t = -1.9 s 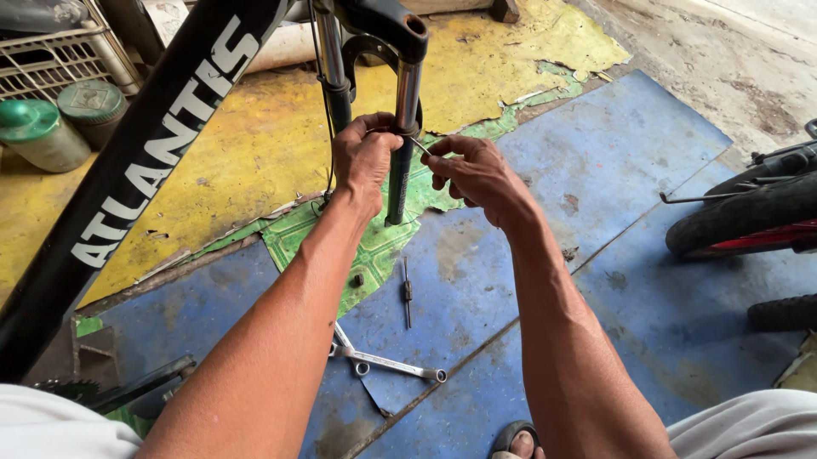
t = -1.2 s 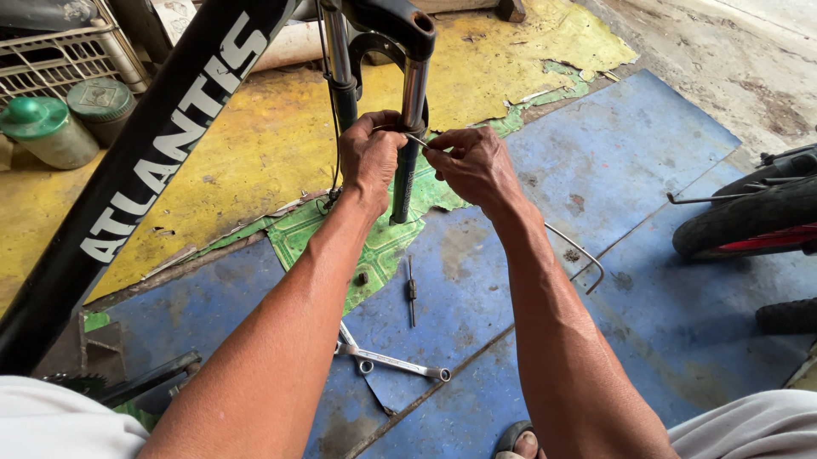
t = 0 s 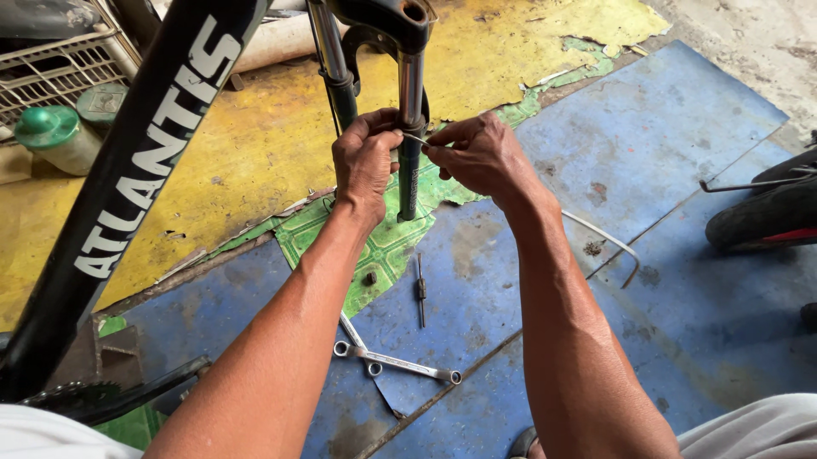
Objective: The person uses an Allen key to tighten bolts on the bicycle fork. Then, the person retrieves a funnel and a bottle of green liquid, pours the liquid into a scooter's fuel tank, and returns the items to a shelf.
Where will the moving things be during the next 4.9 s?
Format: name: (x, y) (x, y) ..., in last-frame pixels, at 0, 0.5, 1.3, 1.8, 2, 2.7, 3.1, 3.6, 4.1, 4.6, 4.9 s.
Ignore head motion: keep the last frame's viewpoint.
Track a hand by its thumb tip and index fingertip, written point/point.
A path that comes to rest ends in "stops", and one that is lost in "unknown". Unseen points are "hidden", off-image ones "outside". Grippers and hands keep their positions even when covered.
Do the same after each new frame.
long L-shaped metal Allen key: (526, 194) (245, 411) outside outside (85, 379) (163, 400) (212, 391) (244, 370) (245, 335) (264, 351) (270, 362)
left hand: (395, 135)/(398, 117) (70, 287)/(89, 256) outside outside outside/(10, 225) (73, 283)/(94, 251) (120, 271)/(140, 239) (153, 235)/(192, 240) (178, 213)/(204, 211) (176, 232)/(182, 205) (182, 243)/(186, 214)
right hand: (428, 150)/(432, 152) (103, 325)/(119, 306) outside outside outside/(22, 266) (83, 296)/(108, 288) (139, 296)/(158, 287) (228, 260)/(215, 250) (217, 226)/(209, 221) (203, 241)/(205, 242) (207, 251)/(207, 248)

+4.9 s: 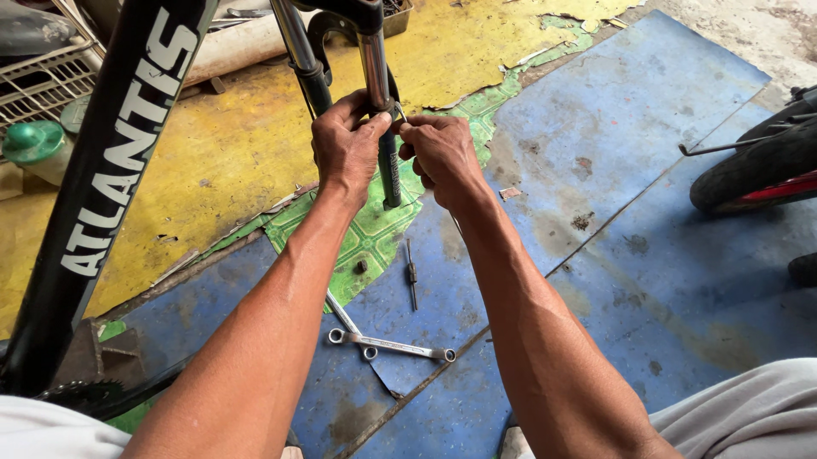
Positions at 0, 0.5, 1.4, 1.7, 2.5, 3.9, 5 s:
long L-shaped metal Allen key: (453, 219) (464, 216) (487, 214) (483, 218) (478, 230) (484, 237) (450, 256)
left hand: (386, 117)/(382, 95) (390, 118)/(383, 96) (393, 114)/(387, 93) (397, 114)/(393, 97) (401, 124)/(395, 102) (416, 118)/(409, 98) (414, 133)/(403, 114)
right hand: (403, 125)/(394, 128) (409, 127)/(400, 134) (440, 128)/(435, 126) (431, 131)/(424, 126) (426, 137)/(419, 129) (439, 132)/(436, 124) (427, 149)/(416, 139)

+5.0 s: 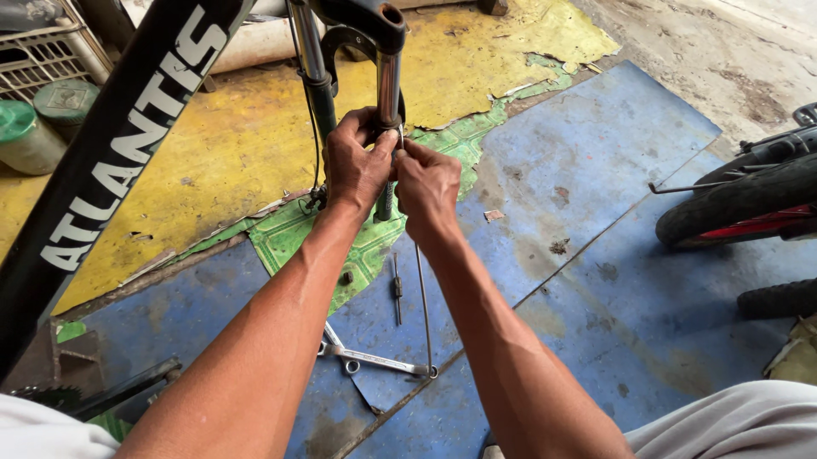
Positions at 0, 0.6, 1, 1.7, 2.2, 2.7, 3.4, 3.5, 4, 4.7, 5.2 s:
long L-shaped metal Allen key: (417, 252) (430, 258) (443, 243) (448, 249) (473, 244) (486, 234) (481, 193) (463, 211) (430, 222) (410, 240) (372, 254)
left hand: (392, 133)/(383, 115) (391, 135)/(381, 116) (389, 127)/(381, 110) (391, 131)/(384, 112) (391, 136)/(383, 119) (398, 138)/(387, 117) (373, 131)/(363, 110) (361, 132)/(354, 111) (327, 133)/(338, 121) (329, 133)/(336, 119) (322, 109)/(330, 96)
right hand: (402, 149)/(393, 139) (399, 150)/(387, 140) (402, 143)/(393, 140) (405, 144)/(399, 136) (424, 149)/(416, 160) (424, 147)/(412, 145) (394, 129)/(393, 140) (387, 134)/(388, 143) (353, 156)/(359, 171) (341, 147)/(343, 149) (322, 127)/(317, 125)

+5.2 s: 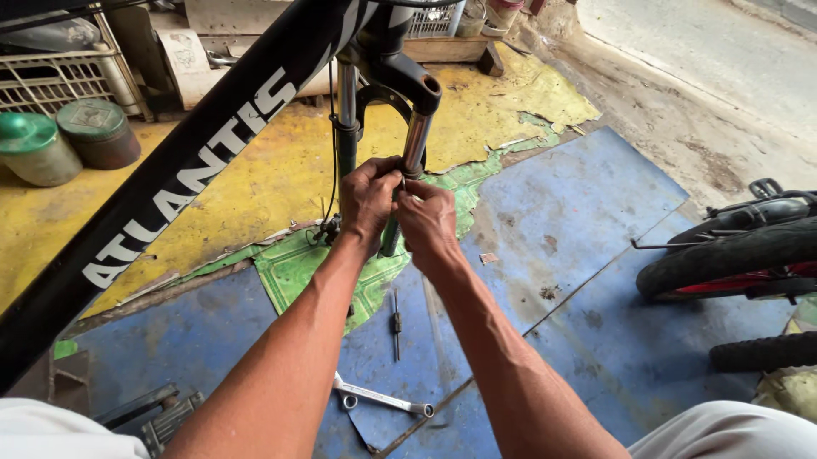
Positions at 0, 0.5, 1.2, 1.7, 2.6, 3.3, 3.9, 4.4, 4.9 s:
long L-shaped metal Allen key: (428, 291) (402, 301) (348, 306) (352, 300) (448, 284) (452, 266) (463, 270) (468, 270) (443, 275)
left hand: (397, 171)/(402, 160) (385, 172)/(390, 160) (344, 179)/(356, 169) (356, 181)/(367, 170) (404, 171)/(409, 162) (411, 164)/(406, 147) (421, 165)/(415, 152) stops
right hand: (398, 185)/(390, 182) (387, 184)/(377, 182) (342, 195)/(334, 182) (358, 195)/(351, 174) (415, 204)/(401, 199) (427, 176)/(420, 171) (435, 180)/(426, 177) stops

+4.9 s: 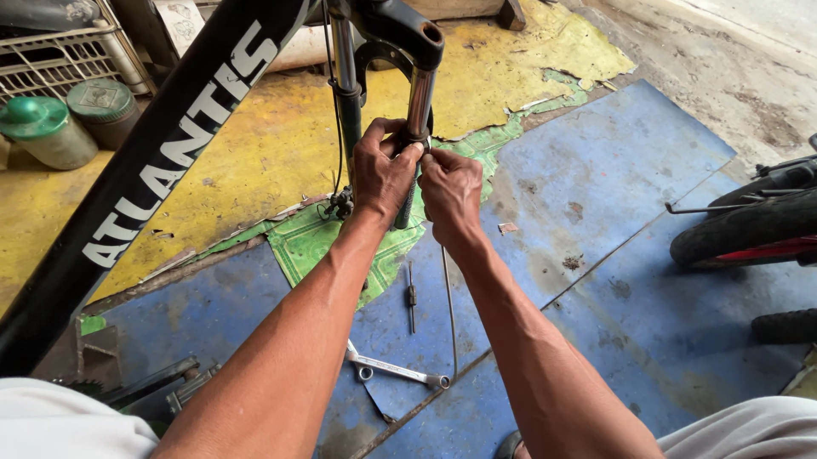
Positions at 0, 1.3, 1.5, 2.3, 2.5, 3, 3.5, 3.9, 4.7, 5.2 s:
long L-shaped metal Allen key: (446, 268) (383, 283) (353, 292) (364, 317) (368, 315) (359, 318) (357, 315) (358, 318) (357, 318) (364, 314)
left hand: (417, 144)/(409, 126) (389, 130)/(380, 120) (381, 134)/(378, 119) (380, 142)/(382, 137) (380, 139)/(384, 130) (392, 129)/(388, 115) (393, 126)/(388, 113) (389, 133)/(384, 119) (395, 134)/(390, 123) (400, 138)/(392, 122)
right hand: (429, 149)/(417, 154) (386, 182)/(381, 193) (341, 201)/(346, 219) (340, 218)/(341, 242) (341, 215)/(342, 242) (335, 218)/(336, 239) (334, 213)/(335, 237) (337, 212)/(334, 235) (348, 219)/(344, 238) (354, 219)/(352, 235)

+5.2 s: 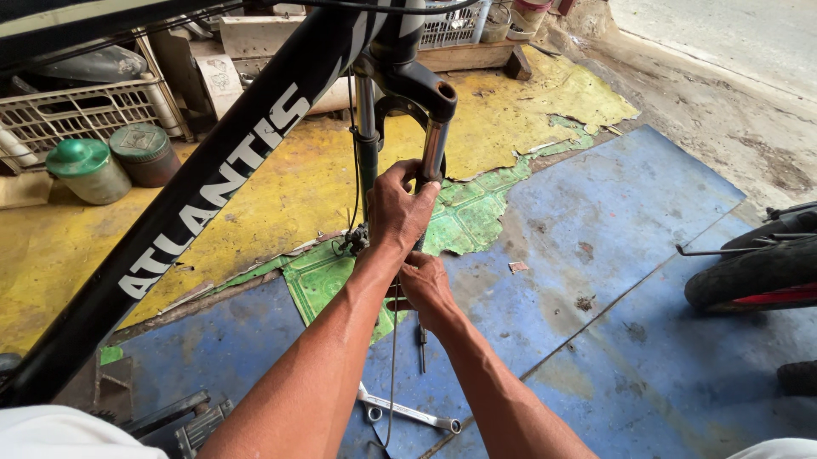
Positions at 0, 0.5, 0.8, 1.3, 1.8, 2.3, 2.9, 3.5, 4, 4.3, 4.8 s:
long L-shaped metal Allen key: (394, 344) (401, 352) (402, 348) (417, 341) (472, 320) (484, 311) (523, 311) (525, 314) (498, 285) (519, 278) (476, 293)
left hand: (436, 183)/(428, 169) (443, 185)/(437, 171) (444, 182)/(438, 163) (444, 195)/(445, 175) (447, 200)/(449, 177) (448, 200)/(444, 181) (471, 202)/(465, 184) (476, 198)/(467, 182) (473, 187)/(462, 174) (470, 183)/(461, 168) (459, 186)/(449, 172)
right hand: (389, 254)/(385, 269) (396, 253)/(390, 268) (403, 249)/(394, 260) (429, 241)/(418, 248) (457, 216)/(445, 221) (461, 214)/(449, 220) (481, 210)/(470, 217) (485, 209)/(485, 229) (478, 198)/(467, 197) (477, 196)/(472, 204) (465, 194)/(455, 204)

